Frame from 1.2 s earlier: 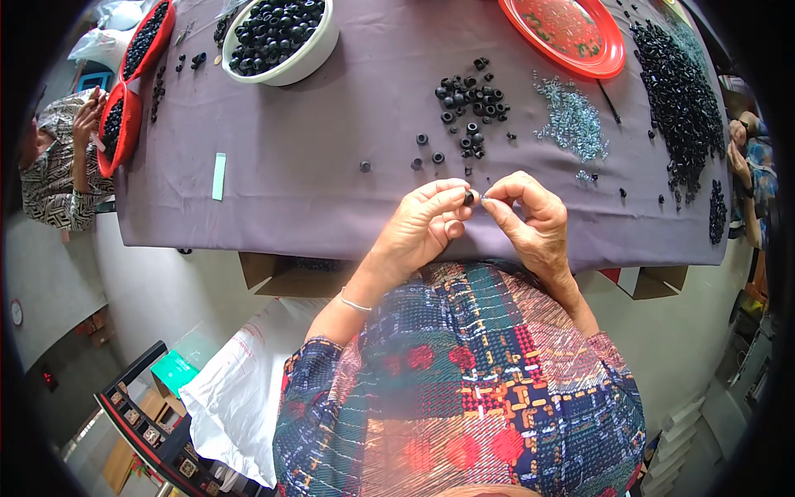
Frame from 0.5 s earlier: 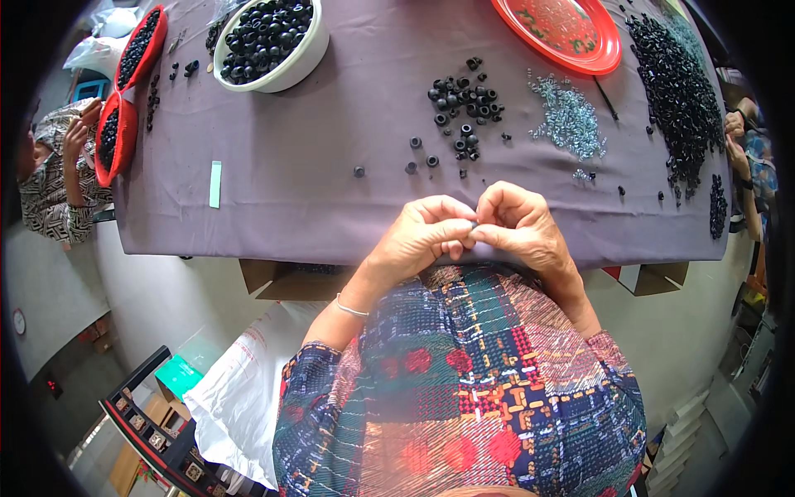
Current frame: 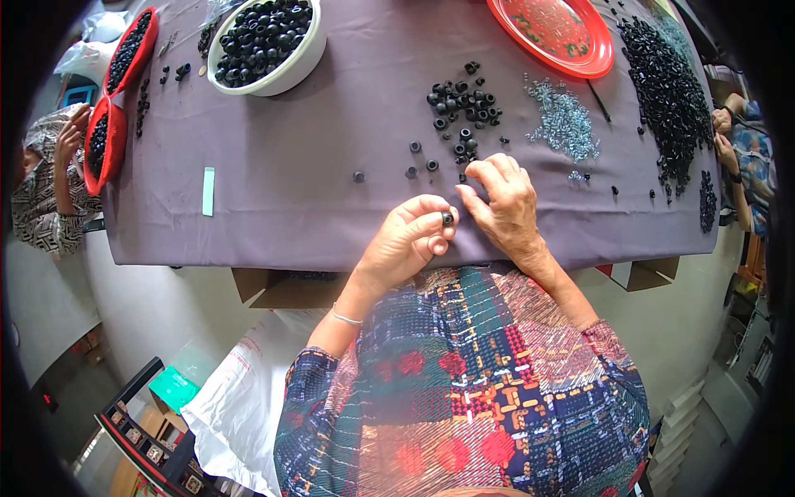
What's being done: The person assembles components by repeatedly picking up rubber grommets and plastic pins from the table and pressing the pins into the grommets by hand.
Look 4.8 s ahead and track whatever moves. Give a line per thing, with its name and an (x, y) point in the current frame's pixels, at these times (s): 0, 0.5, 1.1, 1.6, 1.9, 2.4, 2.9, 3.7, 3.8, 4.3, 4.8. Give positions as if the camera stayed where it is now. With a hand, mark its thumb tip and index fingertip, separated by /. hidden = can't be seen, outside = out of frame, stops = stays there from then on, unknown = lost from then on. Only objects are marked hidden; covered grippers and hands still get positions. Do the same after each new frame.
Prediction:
black rubber grommet: (447, 220) (448, 217) (475, 203) (482, 205) (481, 207) (481, 210) (479, 214) (474, 242) (452, 241) (332, 152) (331, 149)
small black plastic pin: (462, 178) (478, 182) (508, 199) (501, 206) (497, 208) (490, 210) (487, 216) hidden hidden hidden hidden
left hand: (434, 215)/(445, 203) (434, 212)/(445, 203) (461, 197)/(469, 190) (466, 200)/(476, 191) (467, 200)/(475, 193) (466, 204)/(471, 195) (466, 210)/(469, 193) (464, 237)/(469, 222) (443, 234)/(444, 218) (328, 157)/(320, 147) (425, 182)/(426, 180)
right hand: (468, 185)/(472, 174) (478, 189)/(476, 172) (507, 204)/(509, 191) (504, 216)/(509, 205) (499, 218)/(506, 204) (496, 215)/(500, 206) (490, 223)/(491, 207) (473, 253)/(470, 236) (458, 253)/(451, 229) (371, 186)/(364, 172) (444, 196)/(445, 177)

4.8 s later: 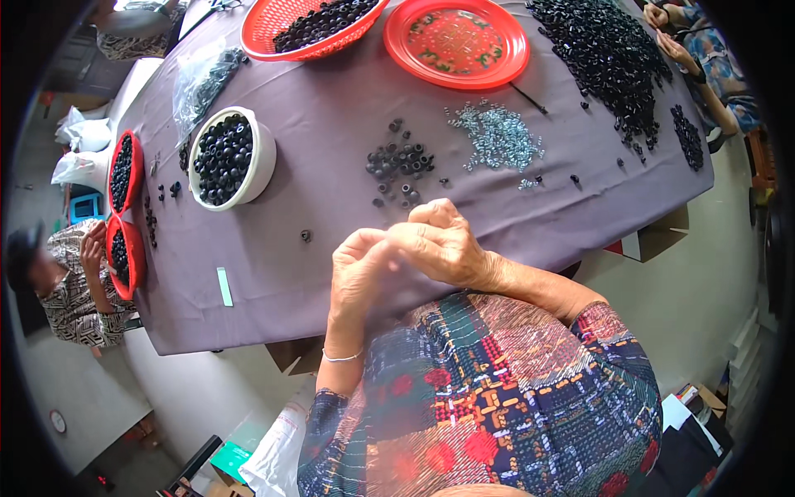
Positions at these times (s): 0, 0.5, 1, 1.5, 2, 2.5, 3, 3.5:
black rubber grommet: hidden hidden (420, 225) (430, 243) (440, 273) (435, 268) (430, 264) (431, 252)
small black plastic pin: (443, 181) (443, 181) (443, 181) (443, 181) (443, 181) (447, 194) (454, 217) (461, 223)
tiny bluish metal spring: hidden hidden (449, 213) (434, 239) hidden hidden hidden hidden
left hand: (385, 241)/(387, 239) (392, 240)/(393, 229) (406, 229)/(410, 213) (417, 246)/(424, 230) (431, 274)/(435, 264) (425, 267)/(431, 258) (417, 264)/(421, 254) (417, 252)/(423, 241)
right hand: (403, 249)/(391, 237) (470, 177)/(467, 166) (458, 210)/(456, 202) (442, 252)/(442, 240) (466, 195)/(463, 188) (451, 199)/(449, 190) (462, 215)/(453, 205) (468, 226)/(462, 213)

